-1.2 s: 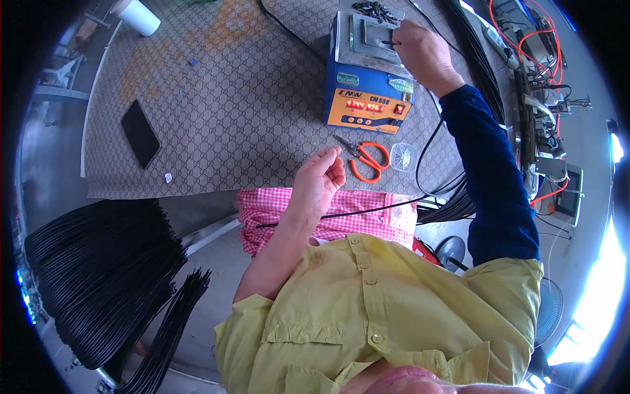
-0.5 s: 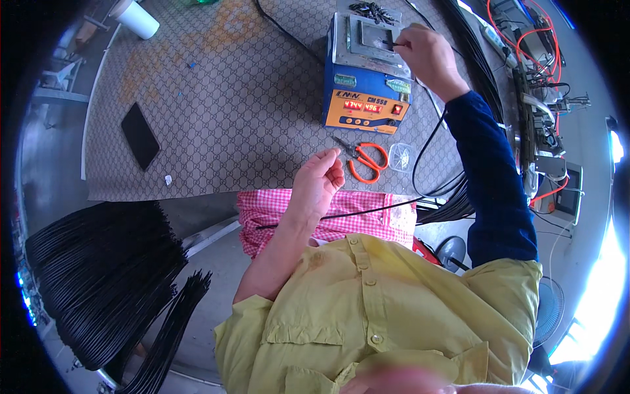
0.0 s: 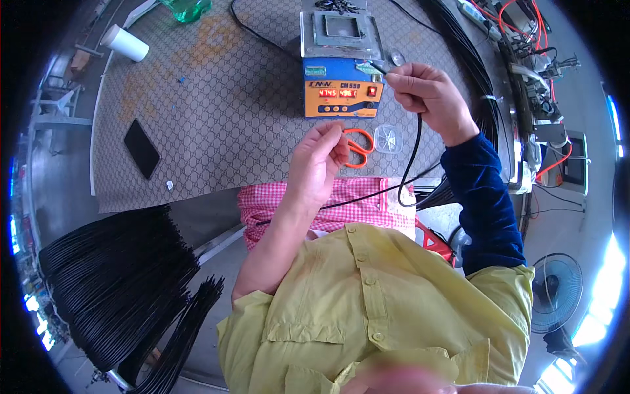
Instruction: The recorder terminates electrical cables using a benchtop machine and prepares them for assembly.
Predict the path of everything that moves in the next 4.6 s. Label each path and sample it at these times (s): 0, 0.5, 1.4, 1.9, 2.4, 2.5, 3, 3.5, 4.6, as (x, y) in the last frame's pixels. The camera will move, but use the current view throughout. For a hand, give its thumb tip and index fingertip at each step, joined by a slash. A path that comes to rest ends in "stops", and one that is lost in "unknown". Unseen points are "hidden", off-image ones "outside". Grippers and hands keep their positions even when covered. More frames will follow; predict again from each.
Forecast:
black cable with stripped end: (417, 140) (412, 177) (415, 193) (430, 206) (463, 232) (461, 223) hidden hidden hidden
black cable with stripped end: (359, 199) (359, 199) (359, 199) (359, 199) (351, 204) (351, 213) (381, 206) (391, 232) (394, 231)
left hand: (333, 129)/(342, 126) (360, 115)/(376, 115) (385, 142)/(398, 145) (354, 198)/(359, 207) (330, 197)/(339, 200) (345, 210)/(350, 210) (384, 211)/(383, 210) (351, 211)/(351, 208) (351, 205)/(354, 203)
right hand: (395, 75)/(391, 80) (402, 120)/(399, 123) (415, 161)/(416, 157) (453, 169)/(450, 165) (513, 195)/(516, 198) (507, 185)/(517, 185) (362, 189)/(358, 178) (368, 210)/(365, 207) (380, 210)/(381, 209)

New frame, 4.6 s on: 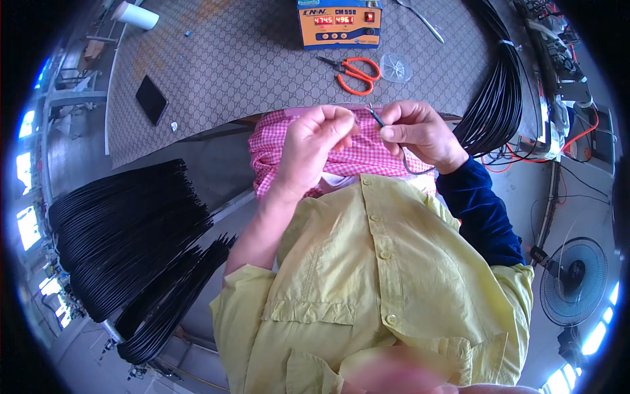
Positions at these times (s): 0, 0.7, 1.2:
black cable with stripped end: (404, 158) (382, 133) (370, 118)
left hand: (347, 118)/(352, 119) (350, 126)/(355, 122) (352, 105)/(355, 102)
right hand: (385, 129)/(385, 128) (378, 140)/(382, 131) (373, 124)/(376, 123)

